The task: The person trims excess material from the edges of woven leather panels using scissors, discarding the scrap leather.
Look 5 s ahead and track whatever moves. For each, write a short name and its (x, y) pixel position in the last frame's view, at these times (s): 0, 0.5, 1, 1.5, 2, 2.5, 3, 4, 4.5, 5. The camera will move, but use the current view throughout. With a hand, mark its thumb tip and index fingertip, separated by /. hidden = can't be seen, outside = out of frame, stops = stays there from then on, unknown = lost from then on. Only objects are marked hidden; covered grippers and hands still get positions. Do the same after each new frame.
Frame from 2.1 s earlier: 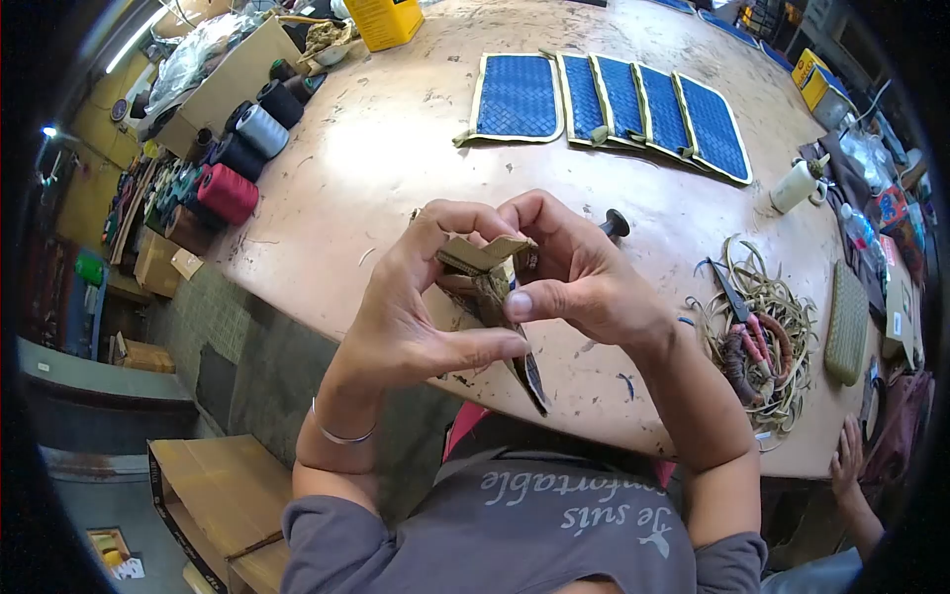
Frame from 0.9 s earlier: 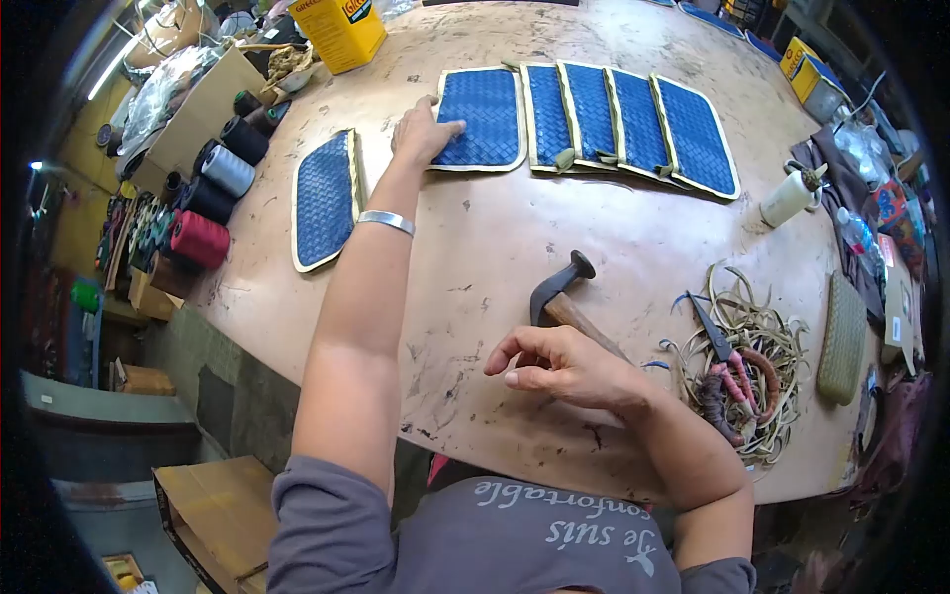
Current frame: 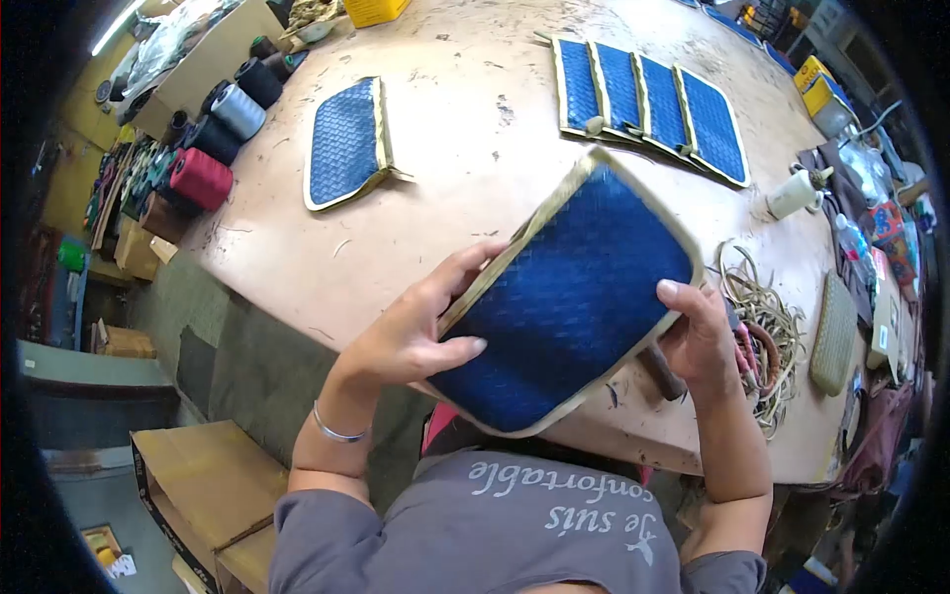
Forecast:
blue woven leather pouch with gold trim: (564, 294) (570, 347) (561, 351) (545, 363) (559, 327) (544, 290) (564, 320) (557, 312) stops
scissors with cloth-wrapped red handles: (741, 330) (741, 330) (741, 330) (741, 330) (741, 330) (741, 330) (741, 330) (646, 464) stops
left hand: (483, 347)/(507, 247) (486, 361)/(519, 303) (491, 283)/(521, 297) (510, 262)/(540, 287) (521, 303)/(539, 249) (515, 331)/(507, 264) (527, 372)/(502, 286) (563, 390)/(520, 286) stops
right hand: (661, 289)/(651, 237) (647, 351)/(642, 307) (656, 349)/(652, 305) (669, 339)/(665, 294) (740, 322)/(695, 288) (656, 351)/(646, 314) (720, 345)/(718, 322) (648, 492)/(642, 482) (652, 464)/(630, 480) (651, 469)/(628, 476)

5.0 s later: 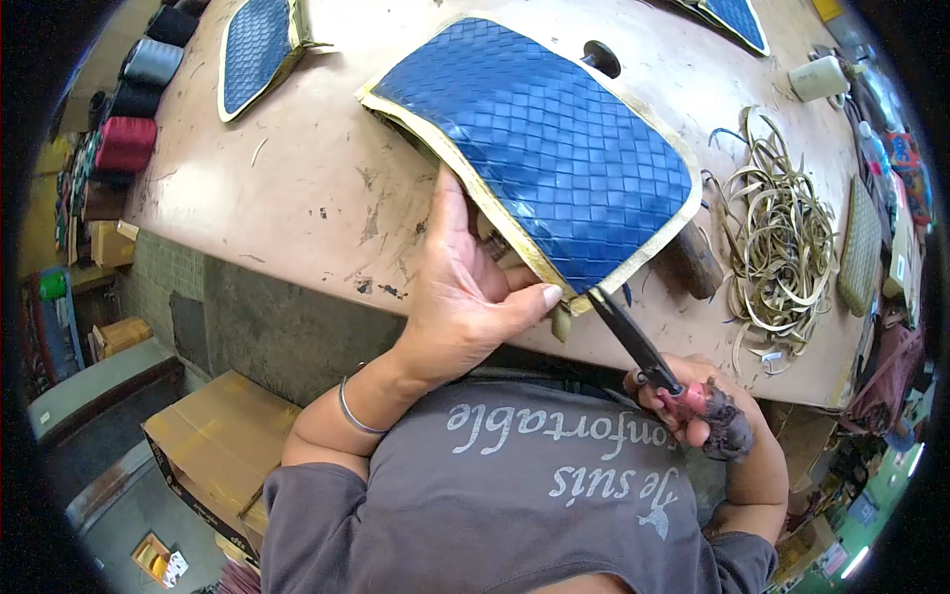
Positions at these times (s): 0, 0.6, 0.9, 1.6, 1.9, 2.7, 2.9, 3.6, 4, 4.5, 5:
blue woven leather pouch with gold trim: (537, 156) (536, 159) (543, 159) (560, 165) (556, 167) (556, 168) (557, 169) (559, 171) (560, 171) (563, 171) (551, 168)
scissors with cloth-wrapped red handles: (672, 388) (672, 388) (669, 387) (670, 385) (676, 384) (680, 383) (679, 381) (679, 382) (679, 378) (677, 378) (767, 350)
left hand: (564, 291)/(485, 137) (570, 289)/(489, 134) (568, 291)/(491, 137) (595, 309)/(514, 157) (584, 302)/(502, 149) (602, 310)/(520, 158) unknown
right hand: (686, 409)/(649, 404) (681, 400)/(657, 409) (657, 424)/(666, 403) (660, 431)/(668, 407) (688, 403)/(667, 413) (694, 385)/(664, 416) (697, 400)/(658, 410) (702, 383)/(661, 415) (713, 395)/(657, 413) (694, 382)/(664, 409) (793, 359)/(737, 377)

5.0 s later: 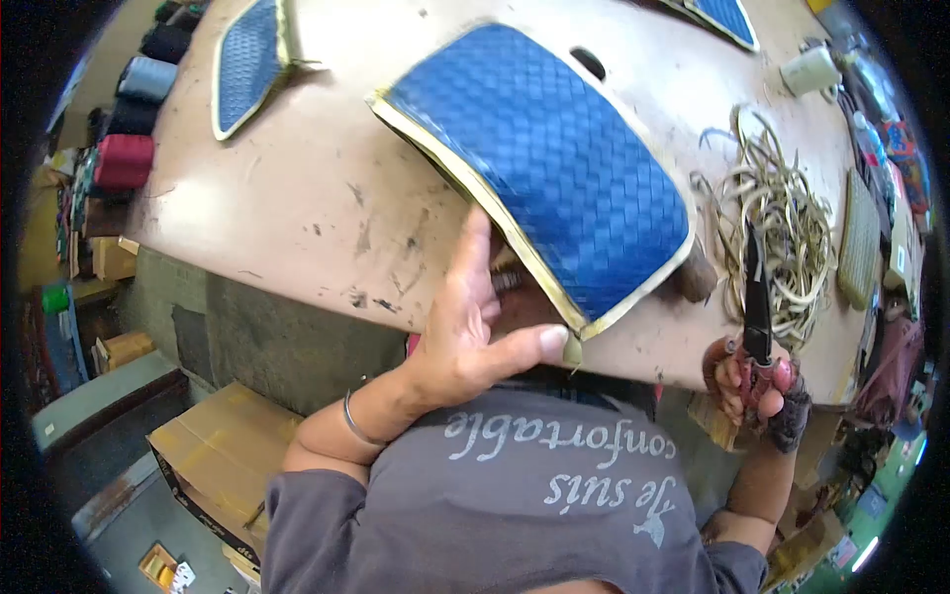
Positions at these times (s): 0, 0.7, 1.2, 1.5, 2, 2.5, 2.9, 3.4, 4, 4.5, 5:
blue woven leather pouch with gold trim: (542, 175) (571, 197) (557, 189) (564, 202) (565, 196) (565, 196) (565, 196) (565, 196) (560, 187) stops
scissors with cloth-wrapped red handles: (760, 353) (769, 279) (798, 236) (769, 268) (694, 320) (717, 318) (705, 289) (694, 283) (616, 326) (556, 301) (553, 300)
left hand: (561, 332)/(510, 178) (454, 239)/(452, 179) (435, 214)/(428, 153) (436, 232)/(457, 229) (610, 242)/(560, 104) (278, 172)/(277, 175) (271, 194)/(270, 192) (352, 169)/(340, 175) (379, 191)/(347, 163) (372, 202)/(355, 171) (364, 209)/(349, 178)
right hand: (789, 362)/(733, 381) (772, 279)/(752, 291) (794, 229)/(794, 235) (792, 258)/(766, 290) (739, 324)/(662, 374) (747, 325)/(690, 354) (745, 300)/(679, 334) (734, 298)/(668, 325) (636, 304)/(610, 390) (604, 320)/(564, 369) (594, 307)/(555, 370)

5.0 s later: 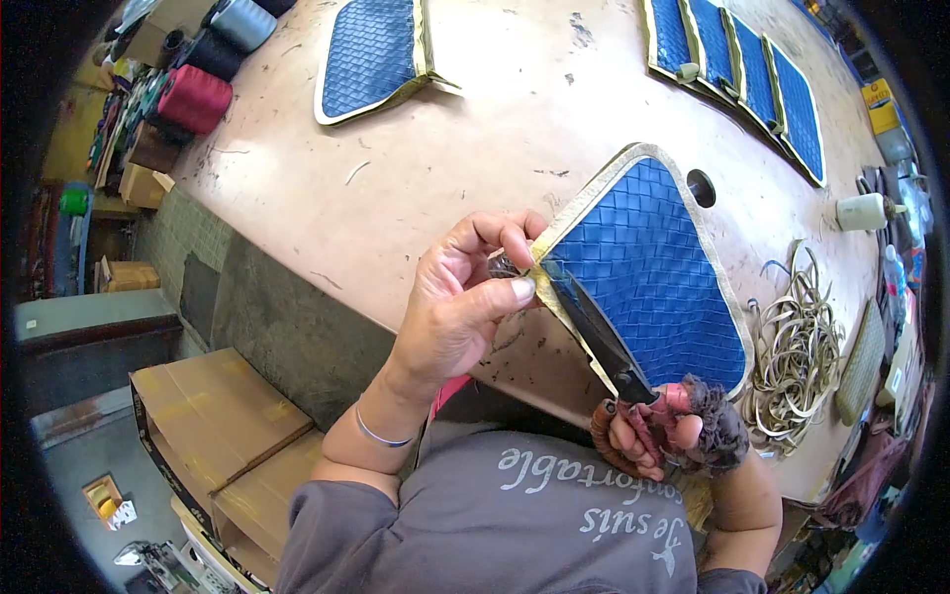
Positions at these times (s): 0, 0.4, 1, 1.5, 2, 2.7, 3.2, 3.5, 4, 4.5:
blue woven leather pouch with gold trim: (643, 276) (646, 280) (648, 284) (653, 290) (653, 292) (651, 290) (649, 287) (641, 284) (640, 287) (646, 298)
scissors with cloth-wrapped red handles: (641, 395) (646, 397) (654, 409) (654, 407) (651, 407) (648, 400) (619, 432) (642, 398) (639, 390) (635, 400)
left hand: (525, 287)/(519, 252) (530, 295)/(523, 259) (536, 308)/(521, 268) (542, 313)/(532, 276) (550, 324)/(528, 277) (538, 284)/(532, 262) (535, 276)/(545, 255) (530, 272)/(526, 240) (516, 261)/(515, 254) (551, 300)/(540, 281)
right hand: (679, 411)/(620, 446) (673, 396)/(639, 448) (686, 410)/(632, 462) (683, 423)/(649, 450) (677, 409)/(645, 460) (659, 439)/(630, 426) (633, 482)/(635, 450) (674, 410)/(633, 454) (670, 391)/(631, 447) (668, 424)/(623, 442)

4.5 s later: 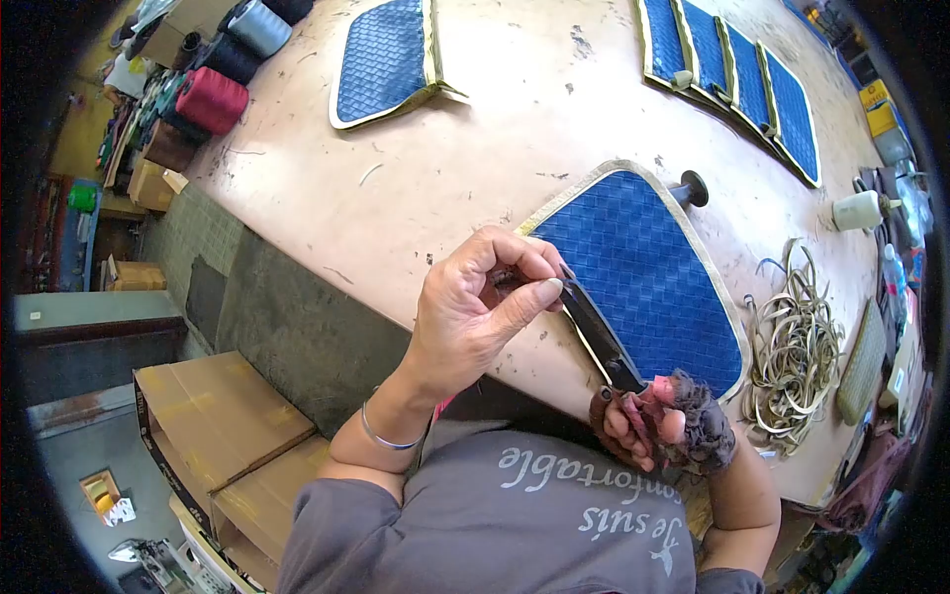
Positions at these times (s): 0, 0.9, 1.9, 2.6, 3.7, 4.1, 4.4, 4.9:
blue woven leather pouch with gold trim: (638, 282) (627, 298) (634, 302) (636, 304) (648, 310) (655, 315) (670, 317) (648, 173)
scissors with cloth-wrapped red handles: (632, 386) (735, 278) (735, 284) (743, 281) (765, 285) (773, 288) (808, 313) (825, 297)
left hand: (550, 286)/(540, 267) (413, 285)/(413, 250) (393, 215)/(391, 199) (385, 210)/(380, 195) (521, 349)/(513, 337) (575, 314)/(560, 277) (582, 288)/(584, 259) (629, 293)/(652, 252)
right hand: (665, 406)/(622, 430) (715, 294)/(743, 279) (718, 291)/(732, 288) (732, 286)/(734, 294) (730, 312)/(750, 303) (747, 302)/(755, 303) (749, 352)/(776, 305) (782, 334)/(793, 326)

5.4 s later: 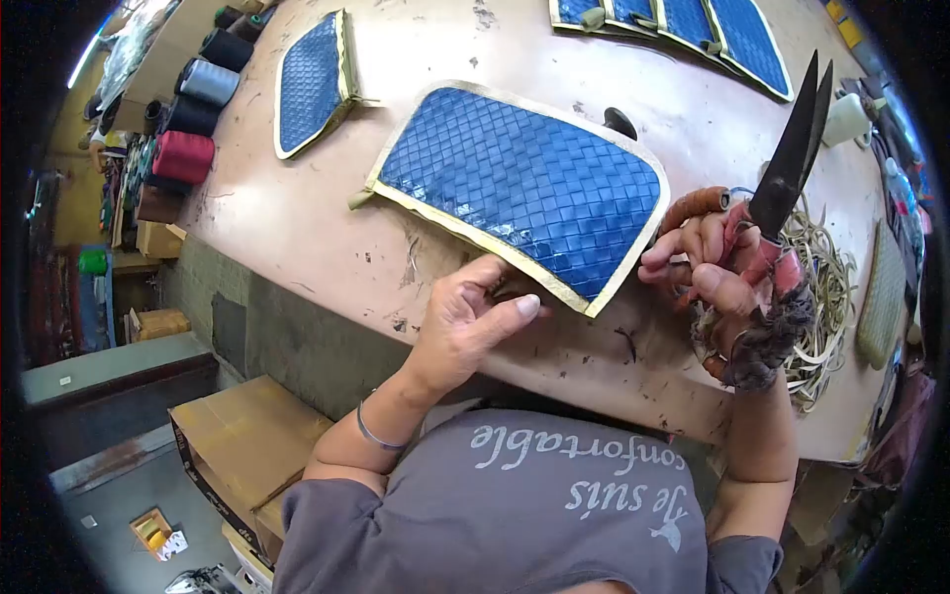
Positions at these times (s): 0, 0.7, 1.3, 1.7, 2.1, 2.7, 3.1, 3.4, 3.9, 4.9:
blue woven leather pouch with gold trim: (520, 190) (525, 178) (515, 185) (514, 187) (514, 188) (519, 188) (525, 189) (526, 189) (532, 192) (538, 197)
scissors with cloth-wrapped red handles: (764, 226) (694, 303) (651, 396) (650, 398) (646, 398) (644, 400) (647, 398) stops
left hand: (534, 306)/(543, 257) (522, 274)/(513, 202) (533, 309)/(496, 207) (525, 304)/(496, 211) (523, 299)/(505, 215) (529, 302)/(512, 226) (539, 307)/(513, 229) (542, 304)/(516, 232) (549, 305)/(511, 206) (558, 312)/(522, 213)
right hand: (698, 271)/(713, 230) (691, 368)/(663, 327) (643, 431)/(662, 432) (639, 435)/(659, 431) (637, 433)/(654, 435) (636, 432)/(646, 436) (641, 421)/(657, 435) (648, 425)/(652, 438) (643, 431)/(650, 437) (672, 392)/(654, 441)

